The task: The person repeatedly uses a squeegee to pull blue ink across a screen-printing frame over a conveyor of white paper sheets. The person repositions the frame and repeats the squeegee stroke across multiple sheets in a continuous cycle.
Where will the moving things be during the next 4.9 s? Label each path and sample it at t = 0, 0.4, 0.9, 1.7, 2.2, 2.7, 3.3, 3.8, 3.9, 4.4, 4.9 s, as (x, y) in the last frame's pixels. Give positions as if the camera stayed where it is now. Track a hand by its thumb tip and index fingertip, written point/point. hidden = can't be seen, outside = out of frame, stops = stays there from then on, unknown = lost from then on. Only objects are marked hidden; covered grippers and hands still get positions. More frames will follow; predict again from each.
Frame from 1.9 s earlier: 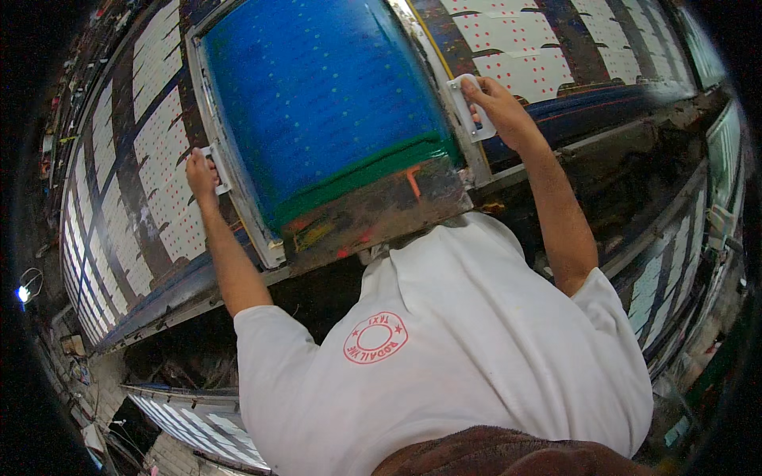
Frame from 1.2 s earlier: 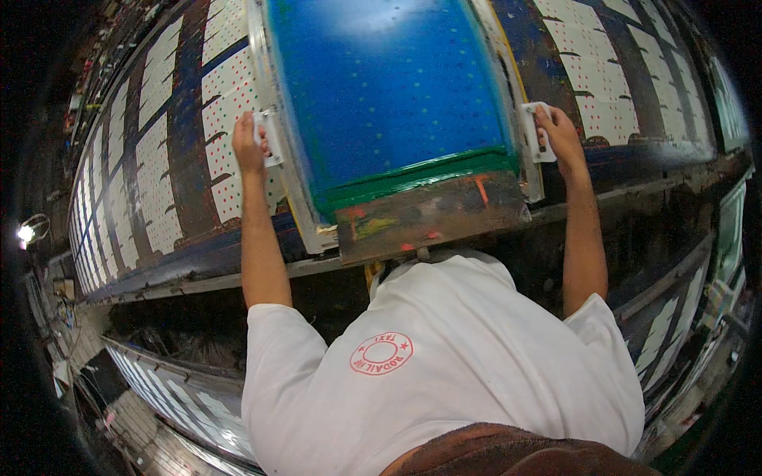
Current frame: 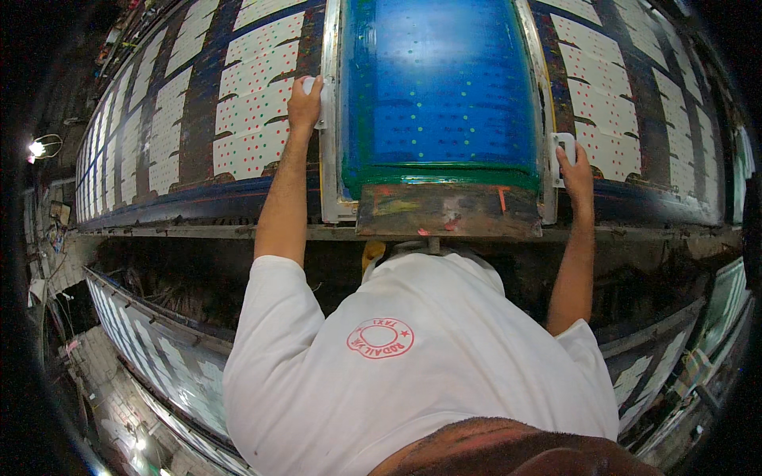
blue mesh screen-printing frame: (438, 93) (440, 85) (438, 91) (438, 94) (437, 102) (437, 109) (432, 99) (432, 86) (432, 89) (434, 92) (435, 96)
paint-stained squeegee: (449, 209) (453, 214) (453, 214) (453, 214) (442, 215) (433, 206) (427, 202) (434, 166) (438, 133) (430, 3) (437, 56)
left hand: (320, 76)/(307, 77) (318, 69)/(300, 65) (204, 470)/outside (173, 437)/(147, 472) (301, 55)/(293, 60) (320, 73)/(315, 76) (331, 77)/(319, 73) (329, 78)/(322, 76) (328, 80)/(321, 79) (320, 88)/(312, 89) (319, 90)/(310, 91)
right hand: (559, 146)/(572, 141) (568, 156)/(574, 139) (570, 156)/(575, 139) (566, 154)/(578, 139) (463, 238)/(455, 213) (479, 214)/(460, 185) (480, 204)/(462, 180) (470, 172)/(458, 152) (465, 141)/(458, 125) (436, 3)/(435, 1) outside

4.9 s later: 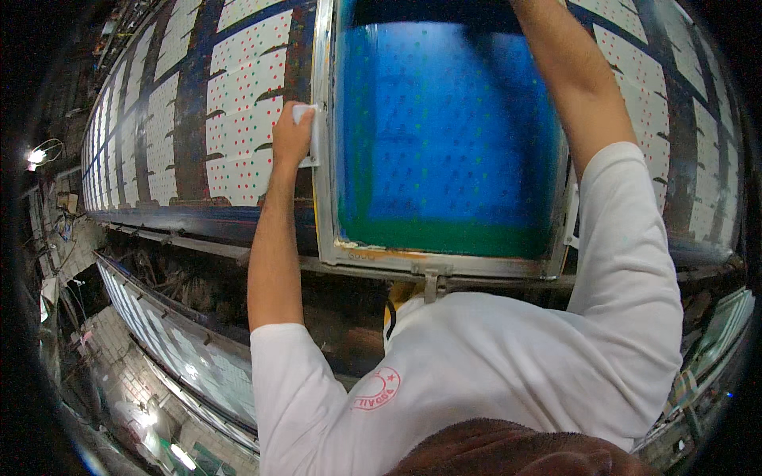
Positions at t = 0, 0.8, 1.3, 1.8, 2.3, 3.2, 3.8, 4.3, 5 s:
blue mesh screen-printing frame: (446, 125) (448, 133) (447, 134) (463, 132) (460, 122) (600, 139) (627, 152) stops
paint-stained squeegee: (450, 83) (442, 253) (448, 268) (457, 270) (454, 266) (606, 271) (629, 273) (627, 271) (612, 251)
left hand: (313, 108)/(303, 107) (324, 91)/(310, 86) (317, 89)/(304, 86) (300, 96)/(290, 98) (298, 97)/(293, 99) (454, 69)/(453, 64) (526, 100)/(518, 94) (517, 102)/(514, 100) (532, 97)/(522, 92)
right hand: outside (471, 242)/(459, 223) (463, 268)/(453, 244) (570, 231)/(586, 207) (572, 209)/(571, 198) (669, 218)/(665, 208) (675, 226)/(670, 218) (675, 232)/(681, 222) (633, 276)/(635, 257)

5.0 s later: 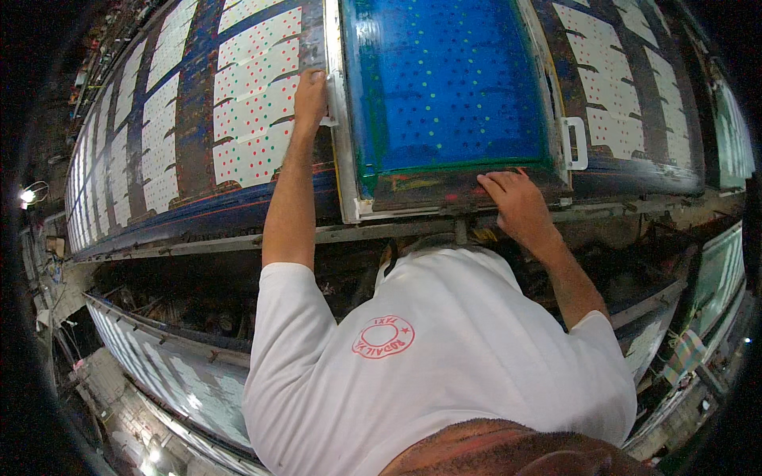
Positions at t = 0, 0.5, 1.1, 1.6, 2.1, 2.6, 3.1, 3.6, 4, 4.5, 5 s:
blue mesh screen-printing frame: (446, 81) (442, 80) (442, 96) (442, 102) (447, 94) (442, 91) (433, 88) (451, 79) (455, 77) (544, 69) (605, 98)
paint-stained squeegee: (467, 188) (449, 79) hidden hidden (464, 171) (465, 187) (471, 202) (479, 199) (485, 201) (585, 182) (630, 188)
left hand: (322, 73)/(323, 74) (325, 73)/(324, 72) (316, 81)/(316, 83) (316, 77)/(314, 79) (324, 71)/(323, 66) (322, 68)/(321, 66) (310, 77)/(309, 75) (306, 79)/(306, 78) (303, 79)/(307, 78) (381, 35)/(382, 31) (512, 60)/(510, 57)
right hand: (502, 208)/(484, 180) (479, 89)/(464, 72) outside outside (496, 174)/(475, 151) (496, 198)/(477, 170) (503, 226)/(493, 200) (573, 146)/(566, 134) (583, 139)/(571, 132) (641, 137)/(629, 129) (667, 151)/(658, 148)

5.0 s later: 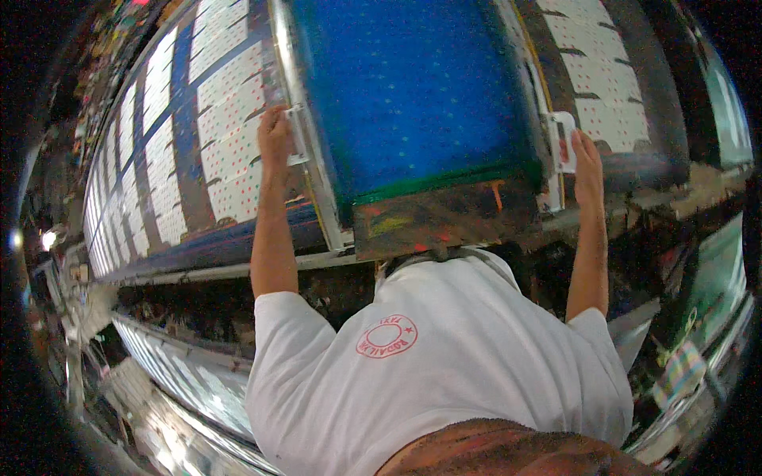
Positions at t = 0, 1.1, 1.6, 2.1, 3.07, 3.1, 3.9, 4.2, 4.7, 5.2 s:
blue mesh screen-printing frame: (411, 95) (427, 109) (417, 96) (424, 105) (424, 113) (424, 112) (424, 91) (423, 90) (420, 95) (420, 108)
paint-stained squeegee: (446, 217) (447, 213) (436, 136) hidden hidden hidden (442, 194) (437, 154) outside (422, 23)
left hand: (282, 112)/(286, 107) (305, 104)/(302, 98) (304, 102)/(302, 98) (299, 113)/(300, 113) (305, 116)/(298, 115) (305, 117)/(298, 116) (294, 96)/(300, 93) (290, 102)/(296, 98) (288, 117)/(294, 117) (288, 124)/(294, 121)
right hand: (574, 132)/(564, 130) (479, 231)/(460, 209) (457, 143)/(441, 121) outside outside outside (466, 195)/(449, 177) (454, 153)/(445, 143) outside outside

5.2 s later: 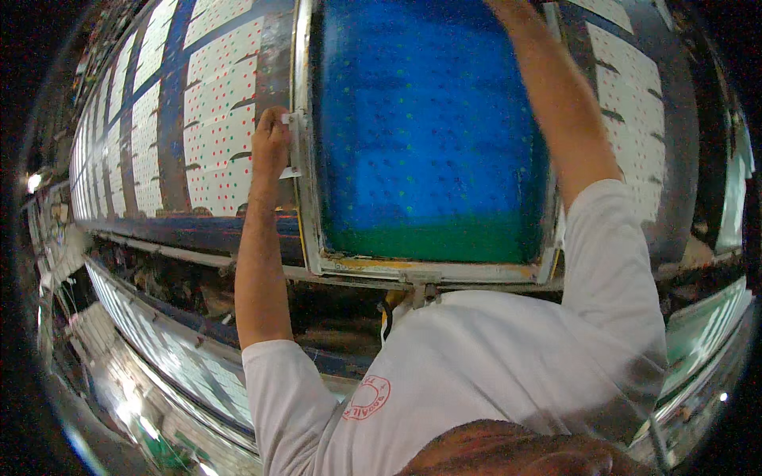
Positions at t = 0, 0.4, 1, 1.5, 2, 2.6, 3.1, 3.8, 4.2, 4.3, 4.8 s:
blue mesh screen-printing frame: (429, 129) (423, 124) (441, 109) (431, 115) (411, 104) (453, 116) (564, 132) (637, 162) (628, 178) (593, 160) (603, 157)
paint-stained squeegee: (457, 37) (466, 94) (438, 245) (437, 258) (445, 273) (444, 274) (559, 282) (623, 274) (618, 268) (617, 268) (617, 254)
left hand: (278, 120)/(286, 115) (281, 106)/(286, 100) (295, 82)/(299, 78) (287, 86)/(286, 81) (268, 99)/(269, 91) (266, 102)/(272, 104) (349, 61)/(345, 58) (531, 99)/(517, 93) (526, 96)/(504, 88) (528, 95)/(504, 87) (520, 88)/(512, 83)
right hand: outside (463, 97)/(468, 90) (450, 249)/(447, 233) (449, 263)/(450, 252) (533, 248)/(549, 222) (574, 227)/(579, 201) (652, 227)/(651, 203) (678, 231)/(676, 217) (669, 238)/(681, 226) (649, 263)/(659, 246) (627, 267)/(627, 246)

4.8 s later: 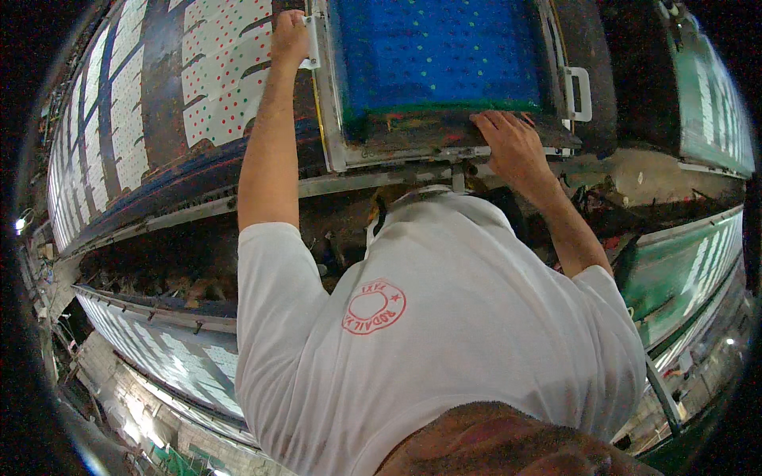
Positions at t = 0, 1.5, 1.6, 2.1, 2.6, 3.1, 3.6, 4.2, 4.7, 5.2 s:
blue mesh screen-printing frame: (438, 42) (432, 33) (428, 39) (434, 29) (431, 24) (432, 18) (429, 15) (446, 10) (488, 44) (528, 227)
paint-stained squeegee: (470, 132) hidden hidden (460, 98) (463, 118) (455, 137) (462, 136) (454, 140) (521, 165) (569, 219)
left hand: (297, 14)/(300, 14) (291, 22)/(294, 24) (290, 24)/(294, 27) (298, 15)/(300, 14) (301, 6)/(296, 11) (290, 10)/(283, 19) (288, 21)/(283, 26) (280, 24)/(282, 34) (284, 87)/(298, 99) (433, 350)/(432, 341)
right hand: (495, 146)/(477, 116) outside outside (485, 101)/(465, 84) (493, 131)/(469, 108) (480, 171)/(464, 142) (579, 91)/(582, 75) (593, 75)/(587, 72) (616, 57)/(606, 49) (612, 92)/(593, 74)

